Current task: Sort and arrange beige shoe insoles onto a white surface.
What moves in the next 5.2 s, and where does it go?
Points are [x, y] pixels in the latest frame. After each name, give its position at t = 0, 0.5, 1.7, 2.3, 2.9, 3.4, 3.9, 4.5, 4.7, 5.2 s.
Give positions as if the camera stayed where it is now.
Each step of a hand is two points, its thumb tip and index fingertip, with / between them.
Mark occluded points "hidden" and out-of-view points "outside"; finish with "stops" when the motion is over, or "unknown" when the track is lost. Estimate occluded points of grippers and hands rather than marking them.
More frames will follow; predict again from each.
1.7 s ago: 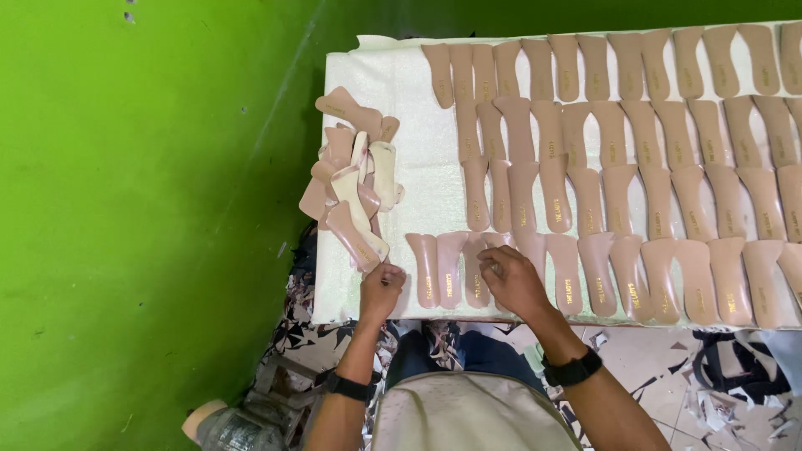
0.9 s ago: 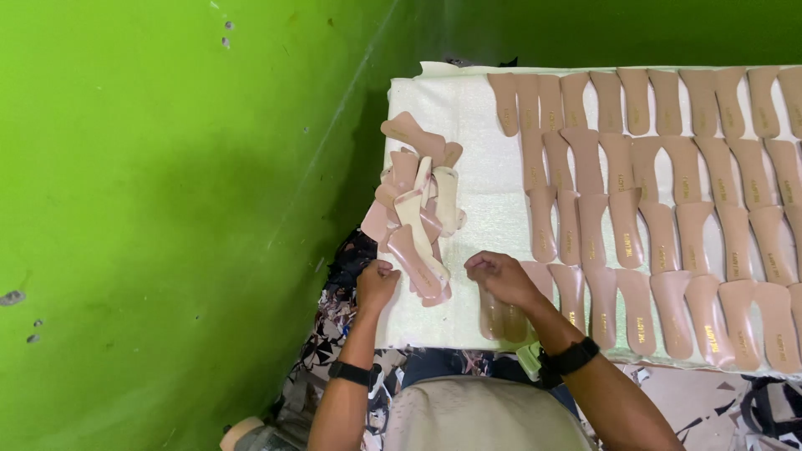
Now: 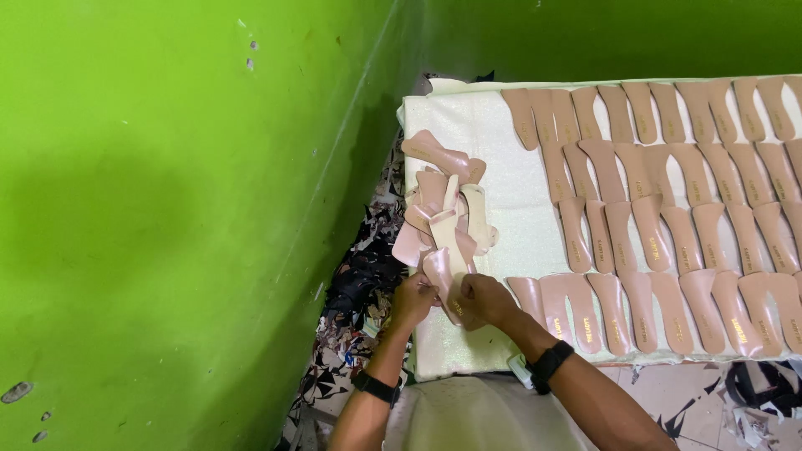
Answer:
beige insole with gold lettering: [445, 286] [450, 289] [482, 308] [474, 289] [507, 275] [500, 276] [513, 252] [542, 200] [547, 182] [538, 173]
left hand: [437, 289]/[434, 290] [432, 290]/[442, 285] [440, 289]/[441, 270] [434, 276]/[431, 278] [442, 276]/[436, 273] [474, 255]/[475, 257] [489, 233]/[480, 218] [527, 196]/[515, 185] [530, 177]/[522, 173] [519, 172]/[514, 174]
right hand: [460, 302]/[470, 297] [448, 292]/[447, 292] [473, 308]/[458, 299] [473, 289]/[469, 295] [506, 278]/[505, 290] [500, 284]/[498, 294] [530, 283]/[525, 291] [542, 238]/[545, 236] [544, 222]/[537, 227] [533, 209]/[527, 217]

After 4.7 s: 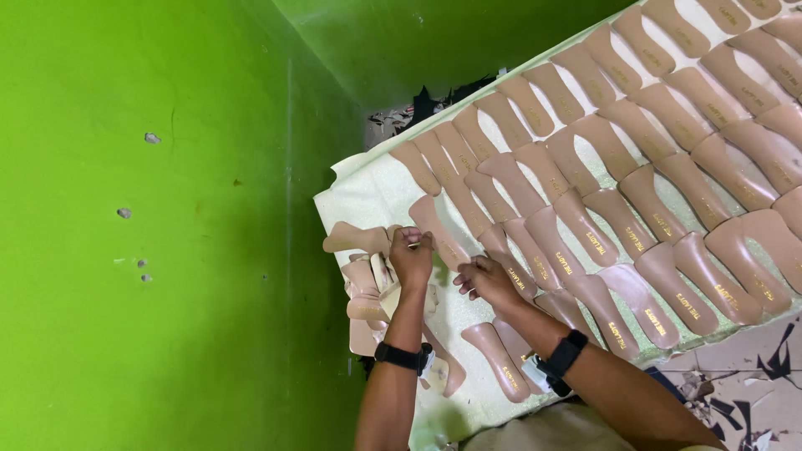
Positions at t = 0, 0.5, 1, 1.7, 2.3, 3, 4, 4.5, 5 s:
beige insole with gold lettering: [440, 236] [442, 216] stops
left hand: [427, 233]/[419, 233] [432, 216]/[430, 217] [430, 216]/[430, 216] [437, 206]/[428, 219] [437, 207]/[429, 216] [428, 210]/[424, 212] [433, 211]/[426, 213] [435, 210]/[422, 214] [399, 215]/[396, 211]
right hand: [462, 268]/[461, 273] [456, 250]/[455, 259] [454, 251]/[455, 258] [456, 254]/[459, 260] [457, 252]/[460, 258] [460, 252]/[461, 259] [454, 263]/[447, 273] [457, 265]/[452, 270] [452, 259]/[450, 265]

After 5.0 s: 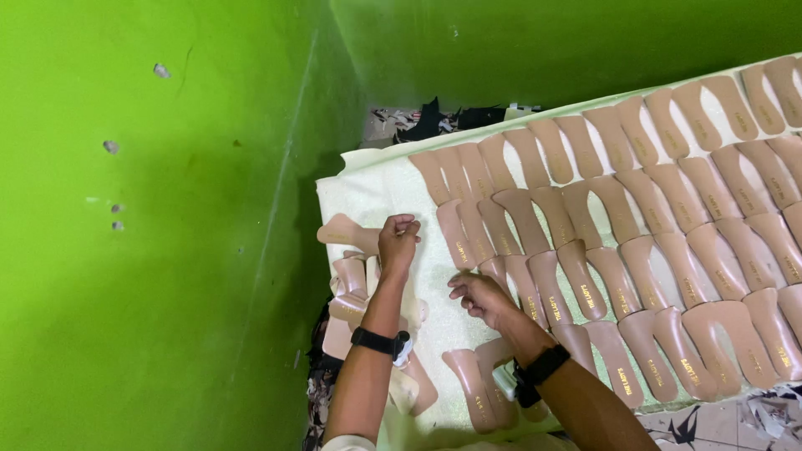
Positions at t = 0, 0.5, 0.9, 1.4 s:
left hand: [416, 224]/[414, 220] [298, 308]/[302, 305] [281, 361]/[287, 356] [302, 357]/[308, 351]
right hand: [457, 280]/[453, 286] [409, 286]/[412, 291] [370, 333]/[387, 306] [384, 332]/[396, 323]

